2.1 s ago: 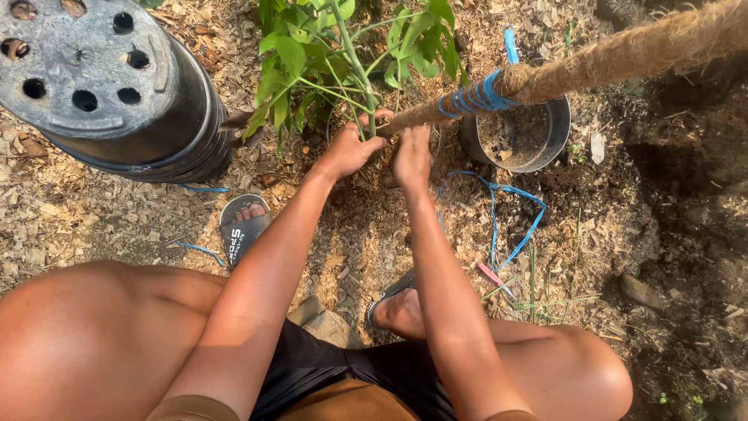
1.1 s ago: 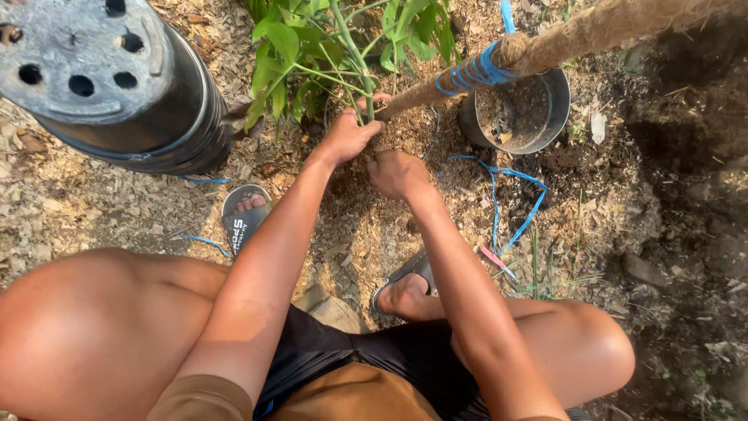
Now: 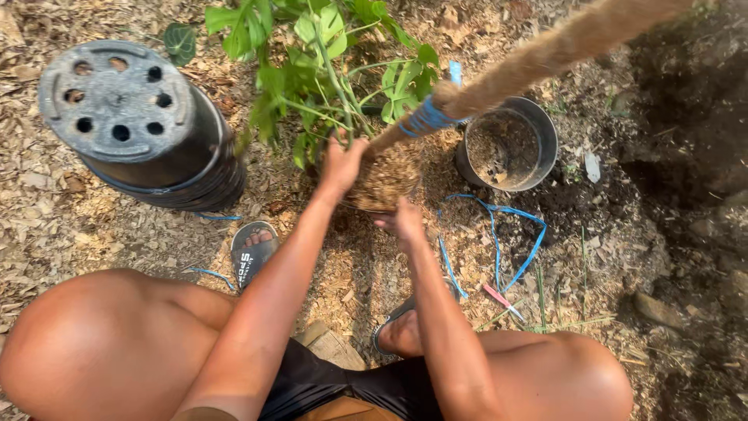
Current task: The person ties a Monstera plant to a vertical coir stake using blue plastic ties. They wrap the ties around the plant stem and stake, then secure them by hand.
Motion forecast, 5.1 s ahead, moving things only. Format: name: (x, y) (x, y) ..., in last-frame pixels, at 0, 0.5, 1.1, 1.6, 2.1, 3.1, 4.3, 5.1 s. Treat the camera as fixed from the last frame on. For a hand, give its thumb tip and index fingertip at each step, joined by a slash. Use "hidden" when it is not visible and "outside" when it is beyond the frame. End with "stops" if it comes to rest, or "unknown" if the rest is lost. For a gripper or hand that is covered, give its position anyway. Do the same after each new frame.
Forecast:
green Monstera plant: (331, 70) (333, 56) (337, 48) (411, 68) (405, 61) (451, 119) (463, 136) (441, 122)
coir stake with blue ties: (485, 91) (461, 83) (393, 57) (303, 54) (219, 169) (219, 169) (398, 55) (266, 31)
black pot filled with mulch: (374, 170) (374, 169) (354, 165) (351, 177) stops
left hand: (363, 139)/(348, 130) (328, 140)/(299, 132) (307, 165)/(295, 144) (302, 151)/(293, 128) (365, 87)/(366, 70) (346, 149)/(335, 115) (351, 156)/(362, 119) (355, 137)/(353, 109)
right hand: (402, 198)/(386, 201) (391, 196)/(382, 200) (366, 208)/(363, 216) (354, 217)/(349, 229) (406, 99)/(414, 101) (422, 150)/(415, 155) (363, 183)/(375, 163) (423, 214)/(432, 208)

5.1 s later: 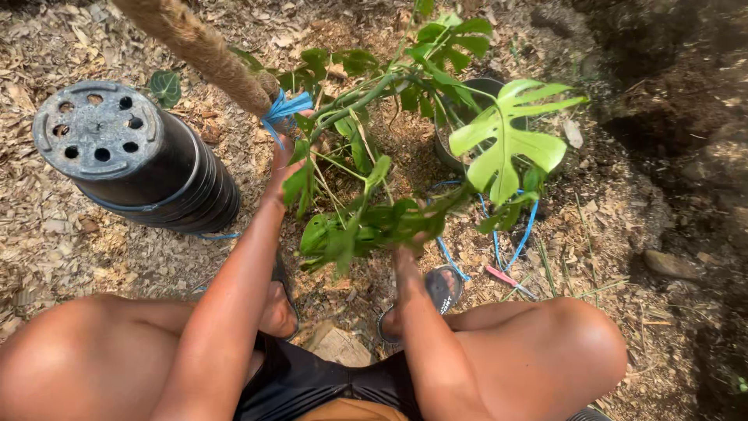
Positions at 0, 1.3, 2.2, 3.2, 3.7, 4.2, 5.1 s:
green Monstera plant: (397, 117) (394, 141) (393, 139) (398, 142) (399, 141) (405, 147) (417, 142)
coir stake with blue ties: (222, 68) (169, 200) (197, 122) (188, 200) (202, 179) (197, 211) (193, 222)
left hand: (322, 145)/(316, 121) (322, 171)/(312, 155) (317, 164)/(319, 141) (330, 167)/(323, 148) (334, 170)/(326, 155) (336, 161)/(327, 152) (337, 173)/(324, 167)
right hand: (405, 207)/(415, 201) (380, 167)/(390, 159) (362, 163)/(368, 160) (365, 176)/(364, 182) (351, 183)/(345, 178) (349, 183)/(342, 177) (360, 173)/(354, 163)

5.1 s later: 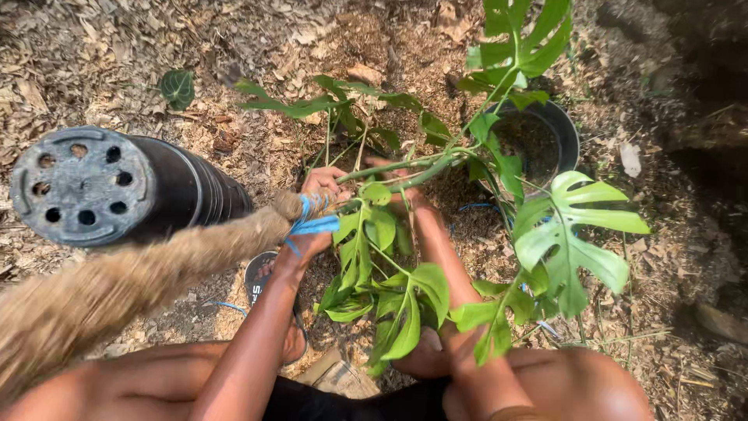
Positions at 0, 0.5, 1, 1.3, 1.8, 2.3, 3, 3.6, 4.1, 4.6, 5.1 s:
green Monstera plant: (444, 170) (446, 181) (436, 168) (433, 164) (425, 148) (427, 156) (428, 161) (424, 157) (429, 152) (420, 155) (434, 153)
coir stake with blue ties: (193, 257) (263, 285) (249, 289) (205, 284) (188, 208) (188, 197) (186, 265) (178, 257) (191, 148) (173, 207) (189, 255)
left hand: (351, 200)/(337, 192) (354, 202)/(341, 199) (353, 200)/(343, 196) (355, 204)/(349, 181) (342, 194)/(323, 169) (343, 192)/(344, 179) (353, 211)/(346, 185) (342, 189)/(340, 171) (351, 183)/(340, 156) (338, 194)/(330, 169) (341, 190)/(346, 183)
right hand: (377, 185)/(372, 171) (400, 160)/(407, 142) (386, 139)/(388, 129) (396, 121)/(394, 114) (379, 181)/(384, 180) (381, 193)/(382, 190) (361, 216)/(366, 194) (376, 199)/(380, 180) (370, 207)/(375, 182) (393, 201)/(410, 175) (383, 217)/(396, 188)

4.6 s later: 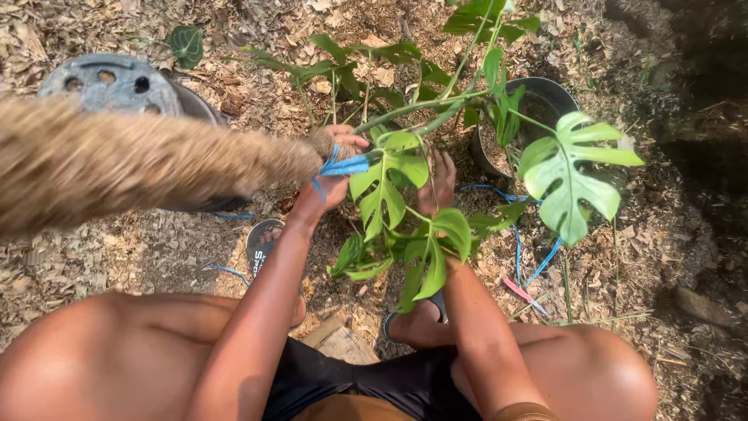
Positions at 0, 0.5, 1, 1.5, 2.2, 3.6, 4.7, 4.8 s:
green Monstera plant: (444, 129) (457, 131) (454, 115) (448, 121) (451, 123) (457, 89) stops
coir stake with blue ties: (205, 161) (226, 199) (240, 91) (267, 82) (211, 124) (354, 21) (399, 17) (395, 18)
left hand: (361, 163)/(356, 139) (366, 159)/(371, 152) (367, 149)/(357, 124) (370, 156)/(368, 141) (363, 162)/(365, 150) (364, 183)/(358, 110) (422, 130)/(396, 63) (425, 119)/(395, 63)
right hand: (409, 183)/(427, 158) (396, 201)/(411, 173) (405, 203)/(421, 181) (402, 173)/(411, 157) (409, 164)/(411, 158) (428, 101)/(430, 80) (407, 123)/(425, 69) (417, 116)/(430, 78)

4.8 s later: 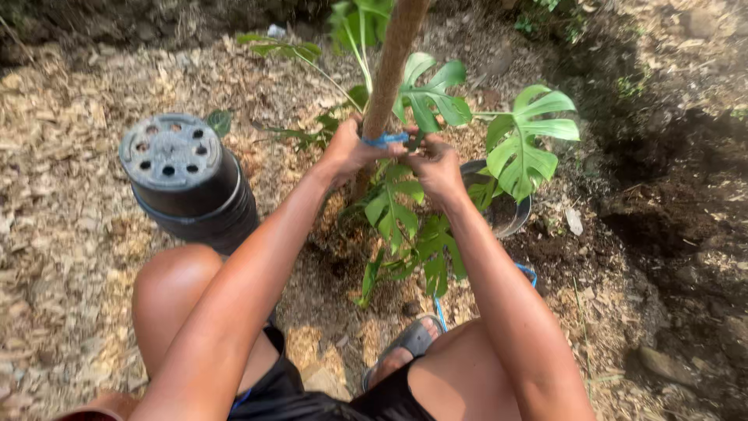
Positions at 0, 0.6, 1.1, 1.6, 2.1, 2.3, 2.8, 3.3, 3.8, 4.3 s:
green Monstera plant: (427, 134) (439, 171) (439, 173) (440, 172) (444, 173) (440, 172) (429, 157) stops
coir stake with blue ties: (388, 80) (382, 106) (398, 108) stops
left hand: (405, 145)/(385, 114) (399, 156)/(364, 109) (342, 216)/(328, 195) (348, 219)/(324, 196) (354, 220)/(332, 191) (356, 236)/(336, 200) (350, 224)/(345, 197) (368, 201)/(353, 192) (359, 201)/(356, 183) (363, 206)/(351, 189)
right hand: (399, 146)/(408, 126) (446, 134)/(445, 129) (449, 151)/(456, 140) (464, 166)/(462, 173) (475, 167)/(475, 181) (480, 163)/(478, 174) (357, 241)/(358, 224) (359, 223)/(373, 210) (359, 221)/(368, 198) (357, 219)/(367, 200)

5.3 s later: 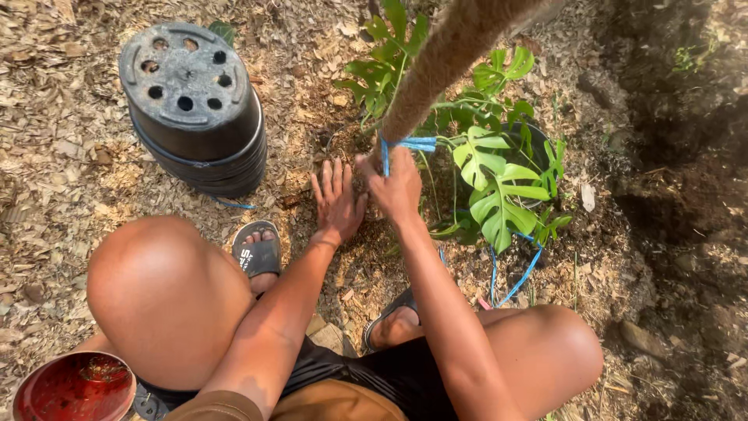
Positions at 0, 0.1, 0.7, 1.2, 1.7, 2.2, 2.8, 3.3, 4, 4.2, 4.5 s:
coir stake with blue ties: (427, 82) (418, 70) (475, 87) (457, 70) (461, 73) (330, 148) stops
left hand: (364, 190)/(344, 161) (366, 193)/(345, 161) (363, 193)/(353, 163) (360, 187)/(356, 164) (368, 186)/(360, 161) (368, 170)/(367, 156) (356, 195)/(352, 202) (366, 182)/(361, 160) (375, 185)/(360, 162) (375, 186)/(362, 169) (382, 182)/(369, 169)
right hand: (367, 156)/(382, 153) (372, 139)/(378, 149) (387, 131)/(379, 145) (382, 134)/(374, 155) (379, 140)/(382, 138) (366, 196)/(377, 182) (393, 178)/(397, 156) (377, 182)/(380, 172) (375, 185)/(381, 171) (372, 188)/(379, 175) (369, 187)/(377, 173)

